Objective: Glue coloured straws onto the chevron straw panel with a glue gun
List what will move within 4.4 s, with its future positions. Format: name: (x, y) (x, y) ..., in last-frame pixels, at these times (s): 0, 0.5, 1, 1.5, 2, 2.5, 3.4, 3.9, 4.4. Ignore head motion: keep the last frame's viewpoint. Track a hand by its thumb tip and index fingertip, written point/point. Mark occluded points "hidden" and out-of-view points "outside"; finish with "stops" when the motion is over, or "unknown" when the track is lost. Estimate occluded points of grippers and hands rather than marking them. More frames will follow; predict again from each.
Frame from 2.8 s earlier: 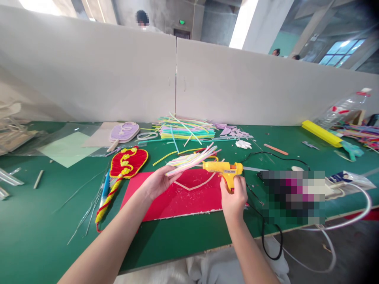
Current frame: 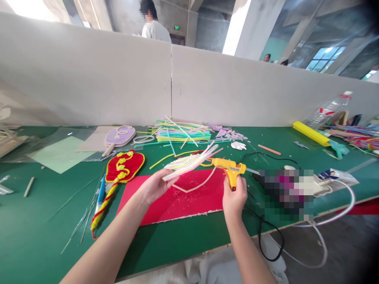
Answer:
pastel striped chevron straw panel: (187, 163) (186, 163) (181, 159) (179, 160) (178, 162) (187, 171) (188, 179) (186, 180) (183, 179)
bent pale peach straw: (187, 192) (187, 192) (187, 192) (187, 192) (187, 192) (200, 210) (191, 201) (187, 197) (186, 198)
left hand: (172, 172)/(175, 164) (172, 172)/(174, 164) (166, 169)/(170, 160) (166, 168)/(167, 161) (165, 165)/(168, 160) (175, 173)/(174, 169) (171, 176)/(173, 169) (165, 168)/(168, 165) (169, 178)/(171, 180)
right hand: (228, 177)/(229, 175) (229, 178)/(231, 174) (222, 174)/(232, 173) (231, 166)/(233, 166) (192, 193)/(189, 191) (203, 204)/(203, 209) unknown

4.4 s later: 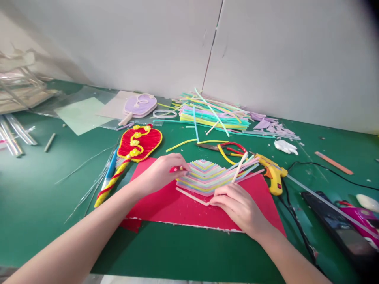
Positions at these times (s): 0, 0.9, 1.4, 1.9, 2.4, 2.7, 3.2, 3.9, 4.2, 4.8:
left hand: (188, 171)/(190, 174) (186, 187)/(189, 188) (185, 188)/(187, 188) (182, 186)/(186, 185) (187, 211)/(191, 187) (194, 229)/(192, 196) (194, 225)/(192, 195) (195, 222)/(190, 195) stops
right hand: (216, 201)/(211, 205) (215, 196)/(211, 199) (216, 195)/(211, 198) stops

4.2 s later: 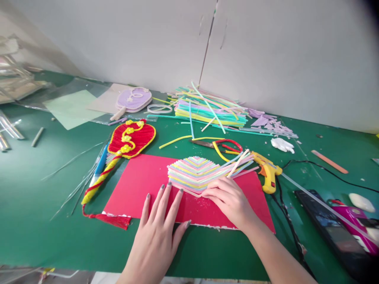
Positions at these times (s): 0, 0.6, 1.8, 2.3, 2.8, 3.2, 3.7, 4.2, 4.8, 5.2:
pastel striped chevron straw panel: (197, 174) (197, 174) (206, 174) stops
left hand: (185, 220)/(182, 192) (184, 218)/(181, 192) (202, 192)/(201, 196) (199, 192)/(200, 194) (197, 190)/(198, 193) stops
right hand: (207, 194)/(202, 196) (208, 192)/(204, 194) (232, 182)/(226, 181) (226, 184)/(224, 184) (231, 183)/(229, 185) (232, 183)/(231, 185) (240, 180)/(240, 182) (240, 178)/(238, 178) (225, 184)/(223, 184) (223, 186)/(221, 186)

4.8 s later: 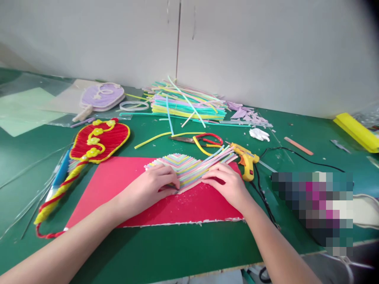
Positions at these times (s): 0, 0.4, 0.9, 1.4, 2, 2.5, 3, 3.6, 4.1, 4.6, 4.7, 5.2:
left hand: (177, 187)/(178, 191) (177, 189)/(178, 191) (176, 188)/(178, 192) (176, 188)/(178, 192) (175, 188)/(178, 192) (176, 188)/(178, 192) (175, 189)/(178, 193) (162, 169)/(164, 170) (156, 183)/(158, 184) (157, 185)/(158, 184) (157, 186)/(158, 185) (143, 177)/(145, 175)
right hand: (205, 179)/(203, 179) (203, 181)/(202, 181) (197, 206)/(195, 184) (190, 215)/(189, 192) (189, 216)/(189, 192) (187, 217)/(189, 192) (187, 216)/(188, 192) (189, 219)/(188, 193) (166, 221)/(169, 194) (165, 220)/(168, 192) (160, 220)/(165, 192) (156, 219)/(161, 191)

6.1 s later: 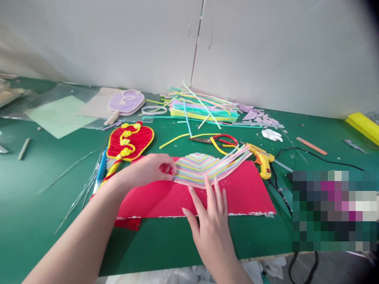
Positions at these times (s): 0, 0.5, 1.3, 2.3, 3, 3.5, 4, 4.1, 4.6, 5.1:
yellow glue gun: (262, 159) (262, 159) (262, 159) (262, 159) (262, 159) (263, 155) (274, 149) (277, 143) (266, 143) (266, 143)
left hand: (171, 176)/(174, 175) (175, 168)/(176, 169) (170, 180)/(173, 185) (193, 177)/(196, 179) (192, 176)/(194, 179) (220, 176)/(219, 181) (212, 169)/(214, 172) (212, 167)/(213, 171) (212, 164)/(212, 171) (188, 153)/(188, 154)
right hand: (187, 210)/(189, 186) (187, 209)/(188, 186) (187, 209)/(189, 186) (219, 203)/(217, 183) (232, 191)/(232, 174) (265, 168)/(268, 172) (273, 159)/(277, 164) (276, 153)/(279, 158) (240, 142)/(236, 148) (235, 147)/(231, 152)

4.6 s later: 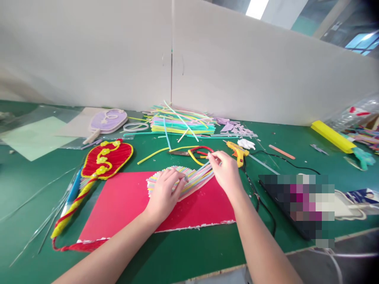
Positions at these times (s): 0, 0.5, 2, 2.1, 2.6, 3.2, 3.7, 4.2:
left hand: (184, 178)/(186, 185) (165, 168)/(166, 168) (171, 173)/(165, 168) (170, 173)/(165, 168) (169, 173)/(164, 168) (171, 174)/(169, 166) (171, 174)/(168, 168) (172, 169)/(168, 171)
right hand: (211, 155)/(209, 161) (210, 160)/(208, 163) (236, 149)/(225, 150) (235, 149)/(225, 150) (213, 153)/(209, 157) (221, 153)/(221, 153) (229, 153)/(227, 153) (237, 154)/(243, 157)

